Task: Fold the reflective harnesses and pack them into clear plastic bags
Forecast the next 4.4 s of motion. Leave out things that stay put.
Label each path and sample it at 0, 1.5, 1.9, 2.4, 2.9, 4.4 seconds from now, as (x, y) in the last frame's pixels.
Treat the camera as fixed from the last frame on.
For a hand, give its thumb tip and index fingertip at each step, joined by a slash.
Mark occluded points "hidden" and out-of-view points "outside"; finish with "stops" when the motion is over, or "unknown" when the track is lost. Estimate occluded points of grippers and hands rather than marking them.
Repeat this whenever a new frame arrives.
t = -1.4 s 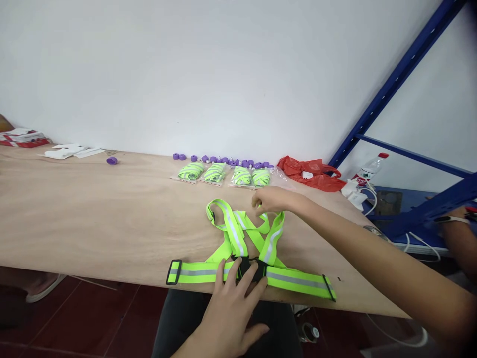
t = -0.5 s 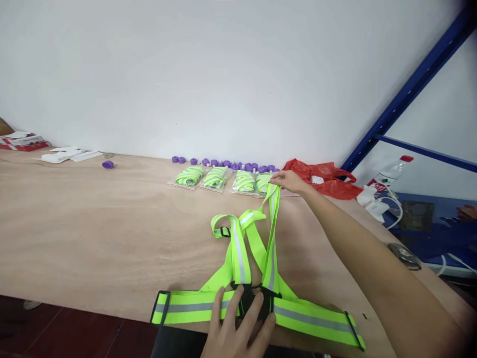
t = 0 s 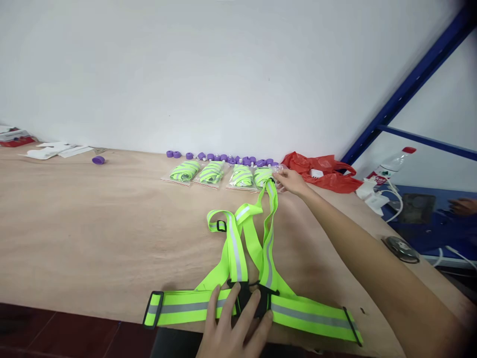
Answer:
left hand: (250, 329)/(269, 313) outside/(270, 314) outside/(272, 314) outside/(272, 315) outside/(272, 312) (265, 345)/(271, 313)
right hand: (271, 175)/(275, 180) (266, 182)/(266, 179) (224, 209)/(228, 208) (218, 231)/(221, 224) (231, 182)/(231, 178) (247, 178)/(243, 174)

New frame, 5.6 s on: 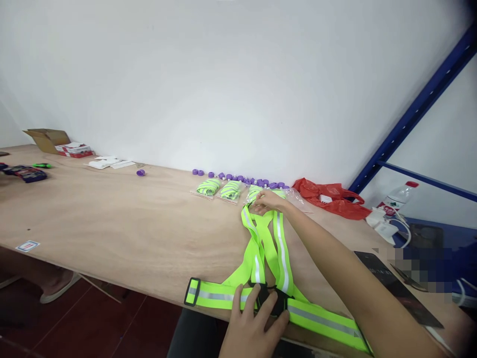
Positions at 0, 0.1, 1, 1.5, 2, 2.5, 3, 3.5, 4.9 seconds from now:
left hand: (278, 337)/(287, 311) (277, 333)/(287, 311) (274, 333)/(288, 312) (277, 334)/(288, 311) (285, 327)/(279, 281) (288, 325)/(278, 275) (286, 329)/(277, 276) unknown
right hand: (253, 204)/(254, 202) (253, 204)/(254, 201) (252, 194)/(254, 196) (252, 191)/(251, 192) unknown

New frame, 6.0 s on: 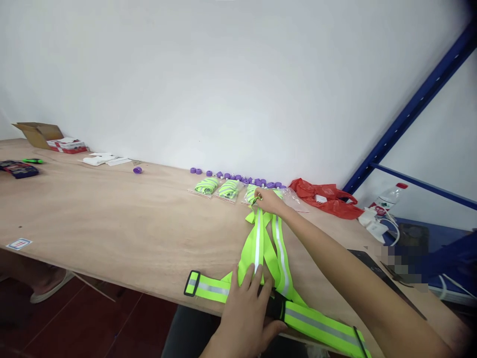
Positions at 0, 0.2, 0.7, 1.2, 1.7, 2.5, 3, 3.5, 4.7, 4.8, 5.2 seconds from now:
neon green reflective harness: (268, 273) (269, 272) (267, 273) (269, 273) (268, 272) (268, 269) (266, 266) stops
right hand: (259, 201)/(254, 199) (258, 202)/(253, 201) (258, 201)/(257, 203) (263, 209)/(265, 208) (258, 202)/(257, 203) (252, 189)/(253, 186) (254, 188)/(256, 183) (257, 192)/(258, 192) (267, 190)/(268, 192) (266, 190)/(267, 192) (266, 186)/(265, 188)

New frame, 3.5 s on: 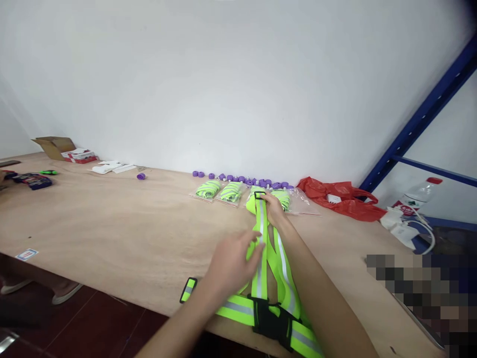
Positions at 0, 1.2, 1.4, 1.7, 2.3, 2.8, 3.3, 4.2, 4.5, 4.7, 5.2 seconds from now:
neon green reflective harness: (273, 278) (269, 276) (269, 276) (269, 276) (268, 276) (268, 278) (267, 277) (267, 265) (271, 263) (270, 263) (275, 260)
left hand: (263, 243)/(264, 237) (251, 202)/(248, 206) (249, 200)/(248, 205) (260, 206)/(253, 203) (248, 202)/(244, 193) (251, 205)/(252, 195) (252, 205)/(251, 198) (262, 206)/(263, 196) (219, 293)/(236, 260) (195, 301)/(210, 274) (196, 282)/(207, 260)
right hand: (259, 194)/(261, 194) (270, 193)/(271, 195) (269, 192)/(270, 194) (268, 188)/(268, 190) (259, 195)/(262, 193) (280, 187)/(279, 185) (277, 207)/(274, 203) (272, 194)/(272, 189) (278, 198)/(278, 190) (325, 263)/(319, 245) (386, 350)/(363, 325)

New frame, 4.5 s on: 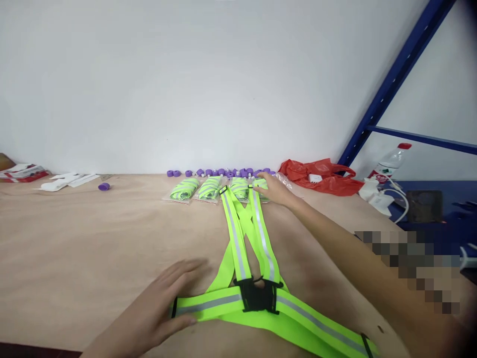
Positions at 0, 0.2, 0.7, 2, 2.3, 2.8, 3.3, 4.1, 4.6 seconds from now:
neon green reflective harness: (253, 264) (252, 263) (255, 263) (255, 284) (256, 283) (257, 282) (259, 278) (258, 277) (257, 272)
left hand: (194, 316)/(211, 273) (169, 330)/(184, 293) (162, 313)/(177, 280) (175, 319)/(166, 316) (195, 326)/(184, 293) (195, 314)/(191, 288) (282, 333)/(284, 304) (284, 344)/(291, 297) (283, 345)/(286, 311)
right hand: (256, 188)/(257, 179) (308, 254)/(301, 234) (374, 340)/(350, 313) outside/(211, 327) outside/(212, 327) outside/(217, 330) outside/(224, 342) (288, 341)/(277, 303) (300, 348)/(275, 312)

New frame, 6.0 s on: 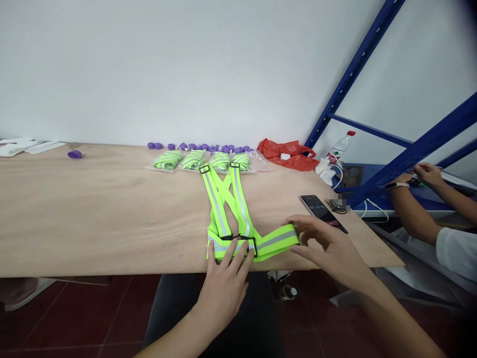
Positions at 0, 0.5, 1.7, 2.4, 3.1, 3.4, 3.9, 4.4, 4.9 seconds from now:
neon green reflective harness: (233, 219) (227, 213) (227, 219) (228, 230) (227, 228) (228, 227) stops
left hand: (246, 276)/(255, 250) (244, 285)/(245, 269) (214, 267)/(223, 253) (212, 272)/(220, 267) (213, 272)/(218, 274) (214, 271)/(218, 272) (213, 271)/(221, 267) (219, 264)/(220, 261) (217, 262)/(219, 260)
right hand: (286, 242)/(283, 221) (206, 265)/(197, 251) (241, 265)/(234, 247) (251, 269)/(235, 262) (249, 269)/(235, 264) (250, 267)/(235, 263) (251, 267)/(236, 264) (252, 261)/(239, 253) (250, 262)/(239, 251)

